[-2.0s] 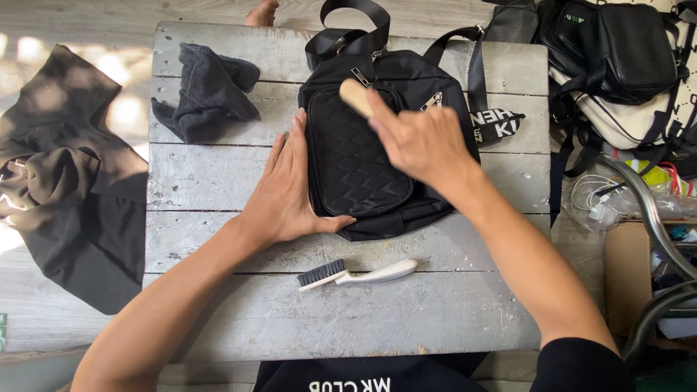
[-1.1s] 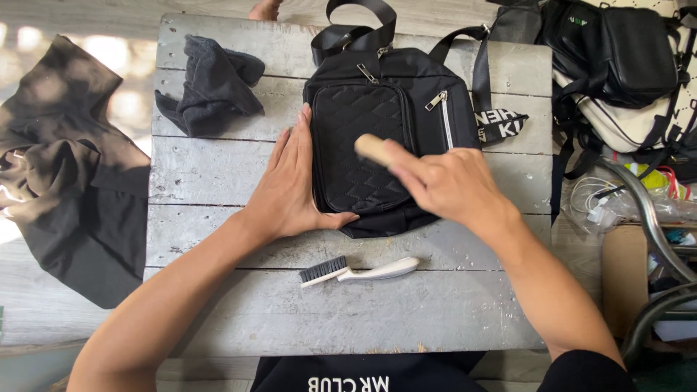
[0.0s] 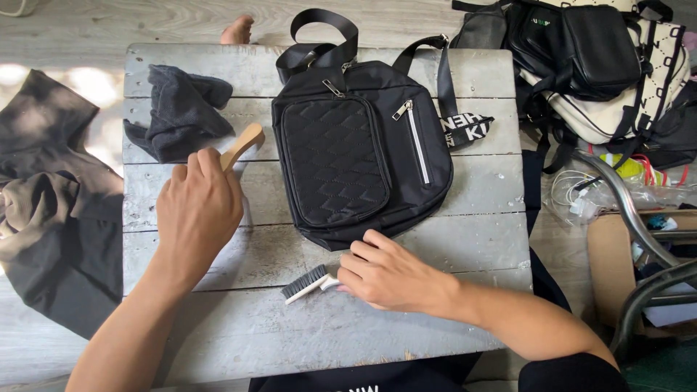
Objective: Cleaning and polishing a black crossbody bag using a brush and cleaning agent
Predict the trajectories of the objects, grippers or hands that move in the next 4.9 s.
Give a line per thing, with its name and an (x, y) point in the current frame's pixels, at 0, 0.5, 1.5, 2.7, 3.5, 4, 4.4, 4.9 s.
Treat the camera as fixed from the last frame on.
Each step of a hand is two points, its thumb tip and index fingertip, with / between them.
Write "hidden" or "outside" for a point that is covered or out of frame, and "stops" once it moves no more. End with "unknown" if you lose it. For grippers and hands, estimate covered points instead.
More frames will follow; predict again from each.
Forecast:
black quilted crossbody bag: (362, 152) (362, 152) (334, 159) (343, 149) stops
wooden-handled brush: (234, 152) (236, 163) (222, 167) stops
white and gray plastic brush: (325, 283) (451, 120) (409, 142) (415, 153) (415, 154) (402, 177) (400, 174) (395, 183)
left hand: (230, 176)/(213, 165) (244, 184)/(216, 189) (329, 226)/(332, 188) (325, 213)/(332, 196) (323, 211)/(330, 195) (344, 205)/(337, 181) (340, 204)/(339, 186) (345, 199)/(342, 184)
right hand: (336, 289)/(351, 277) (437, 130)/(469, 141) (411, 170)/(413, 133) (434, 148)/(407, 145) (435, 147)/(406, 145) (418, 168)/(392, 171) (417, 163)/(387, 165) (409, 175)/(386, 178)

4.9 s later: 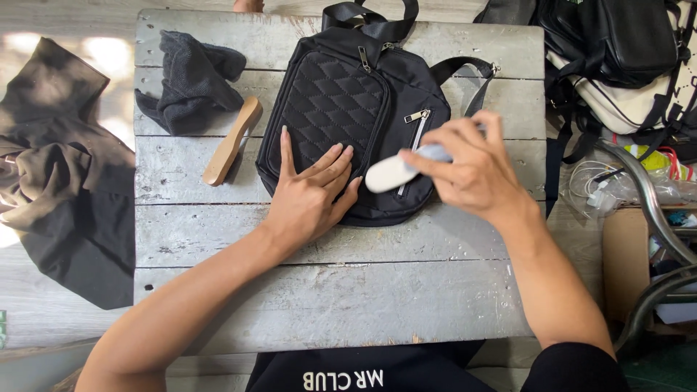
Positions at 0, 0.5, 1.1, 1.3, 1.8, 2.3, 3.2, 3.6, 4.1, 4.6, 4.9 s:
black quilted crossbody bag: (356, 126) (360, 128) (359, 127) (359, 128) (359, 126) (359, 126) (362, 130) (361, 131) (361, 132) (366, 139) (366, 142)
white and gray plastic brush: (412, 164) (422, 165) (411, 172) (434, 137) (415, 168) (451, 138) (396, 201) (417, 188) (455, 129) (470, 106) (454, 126)
left hand: (360, 179)/(356, 164) (366, 178)/(362, 167) (361, 177)/(364, 171) (360, 181)/(363, 173) (359, 180)/(364, 172) (361, 181)/(364, 174) (333, 167)/(345, 146) (327, 169)/(345, 147) (323, 172)/(347, 149) (319, 180)/(348, 158) (319, 183)/(346, 161)
right hand: (428, 157)/(403, 159) (435, 153)/(414, 158) (418, 164)/(393, 166) (448, 133)/(424, 124) (425, 166)/(405, 164) (466, 138)/(443, 125) (424, 204)/(386, 193) (445, 186)/(412, 184) (478, 144)/(445, 119) (479, 124)/(469, 96) (469, 148)/(448, 135)

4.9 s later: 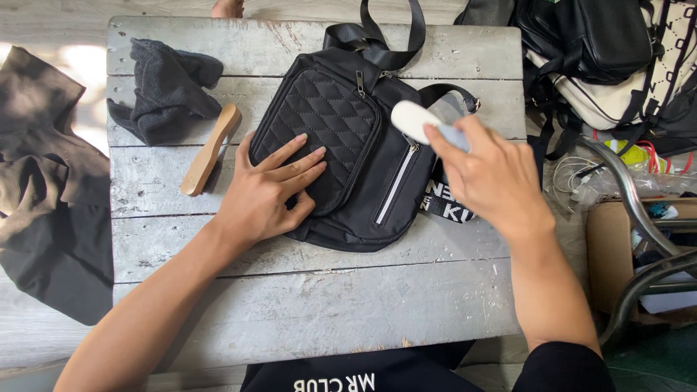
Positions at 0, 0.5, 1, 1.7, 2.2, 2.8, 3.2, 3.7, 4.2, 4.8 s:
black quilted crossbody bag: (347, 148) (346, 149) (346, 150) (343, 149) (346, 148) (347, 148) (348, 150) (346, 150) (345, 150) (390, 203)
white and gray plastic brush: (433, 130) (426, 133) (412, 114) (417, 125) (427, 140) (419, 183) (399, 227) (425, 165) (395, 219) (425, 139)
left hand: (302, 191)/(328, 168) (303, 192)/(329, 167) (301, 194)/(328, 169) (302, 193)/(328, 165) (304, 193)/(328, 164) (307, 191)/(327, 161) (306, 191)/(328, 161) (307, 191)/(327, 160) (305, 190)/(327, 162) (342, 241)/(349, 219)
right hand: (449, 151)/(428, 138) (440, 154)/(420, 139) (417, 140)/(397, 121) (429, 146)/(412, 126) (436, 170)/(418, 146) (429, 211)/(409, 191) (417, 248)/(388, 228) (441, 187)/(417, 161) (414, 233)/(387, 229) (428, 156)/(427, 127)

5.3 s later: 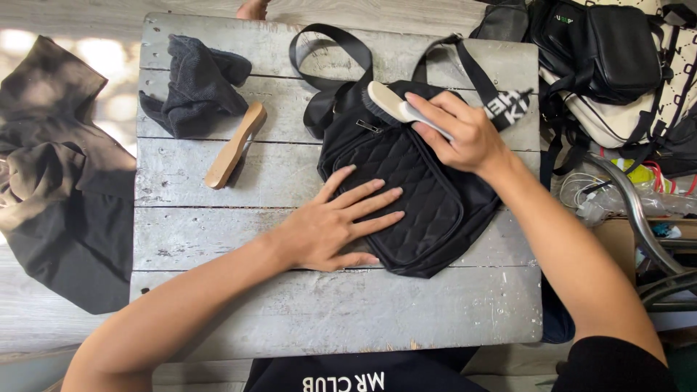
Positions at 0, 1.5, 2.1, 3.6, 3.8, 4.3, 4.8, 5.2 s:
white and gray plastic brush: (408, 111) (393, 87) (380, 101) (388, 90) (367, 116) (371, 126) (402, 153) (320, 258)
left hand: (380, 262)/(403, 216) (380, 257)/(399, 209) (381, 256)/(399, 208) (384, 256)/(401, 209) (382, 256)/(401, 209) (382, 254)/(401, 209) (276, 143)/(260, 124) (218, 95)/(184, 65)
right hand: (418, 123)/(409, 98) (399, 71)/(373, 77) (377, 88)/(363, 94) (401, 75)/(370, 86) (371, 103)/(346, 112) (393, 112)/(353, 123) (430, 153)/(401, 132) (337, 254)/(310, 231)

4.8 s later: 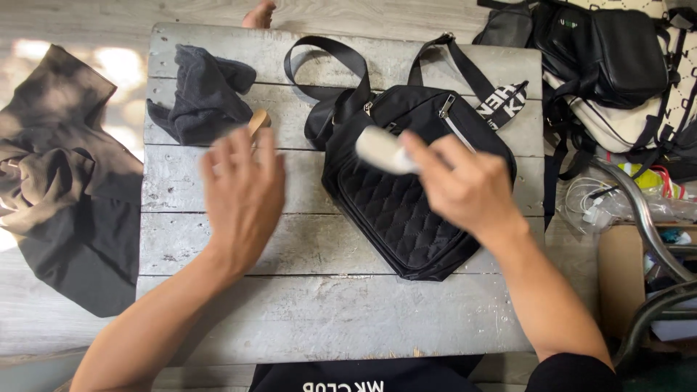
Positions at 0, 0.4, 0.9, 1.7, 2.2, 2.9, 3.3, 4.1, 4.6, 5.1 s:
black quilted crossbody bag: (416, 180) (416, 180) (416, 180) (414, 190) (414, 187) (415, 191) (410, 187) (431, 167) stops
white and gray plastic brush: (404, 159) (323, 264) (309, 271) (327, 276) (327, 276) (327, 276) (327, 276) (327, 276) (327, 276) (345, 239)
dark gray cleaning cloth: (203, 96) (203, 96) (149, 80) (430, 161) (366, 131) (368, 127) (342, 124) (228, 166) (211, 92) (218, 93)
left hand: (279, 151)/(264, 132) (222, 104)/(190, 75) (156, 113)/(137, 89) (352, 212)/(366, 176) (362, 221)/(366, 194) (358, 223)/(366, 193) (358, 220)/(363, 192) (240, 170)/(244, 153) (235, 100)/(204, 69) (230, 91)/(217, 71)
right hand: (432, 160)/(402, 139) (339, 260)/(312, 238) (323, 279)/(303, 260) (427, 163)/(442, 137) (381, 119)/(364, 112) (376, 118)/(361, 123) (358, 141)/(349, 153) (309, 187)/(292, 161) (363, 294)/(365, 256) (385, 269)/(369, 233)

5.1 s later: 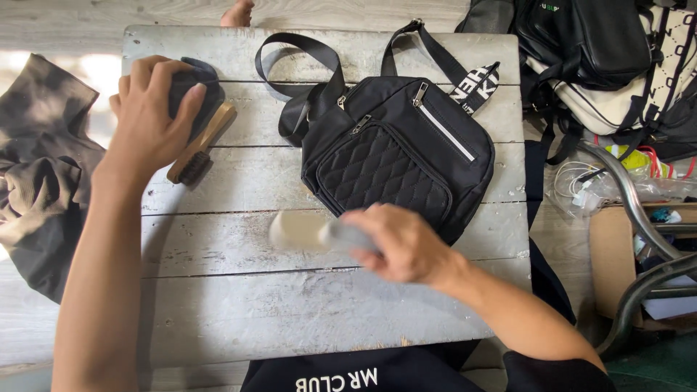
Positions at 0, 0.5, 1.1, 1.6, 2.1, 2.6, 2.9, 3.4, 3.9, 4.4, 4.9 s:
black quilted crossbody bag: (399, 158) (396, 169) (384, 131) (379, 126) (379, 127) (381, 124) (380, 123) (377, 125) (386, 123) stops
white and gray plastic brush: (325, 233) (420, 125) (414, 156) (378, 215) (411, 219) (375, 222) (368, 220) (414, 220) (334, 247) (298, 270) (298, 270)
dark gray cleaning cloth: (191, 94) (177, 103) (177, 103) (177, 103) (177, 103) (177, 103) (177, 103) (177, 103) (177, 103) (177, 103) (162, 63)
left hand: (200, 91)/(187, 72) (355, 233)/(381, 223) (350, 228)/(362, 169) (339, 220)/(355, 160) (338, 231)/(357, 157) (344, 231)/(359, 155) (343, 230)/(358, 155) (341, 231)/(352, 153) (318, 256)/(321, 234) (269, 270)/(270, 192) (162, 77)/(130, 32)
right hand: (360, 260)/(345, 225) (422, 143)/(428, 139) (428, 160)/(416, 139) (386, 224)/(374, 206) (416, 227)/(403, 208) (381, 235)/(370, 214) (377, 235)/(364, 213) (423, 233)/(416, 198) (384, 245)/(383, 217) (417, 204)/(417, 184) (434, 193)/(439, 171)

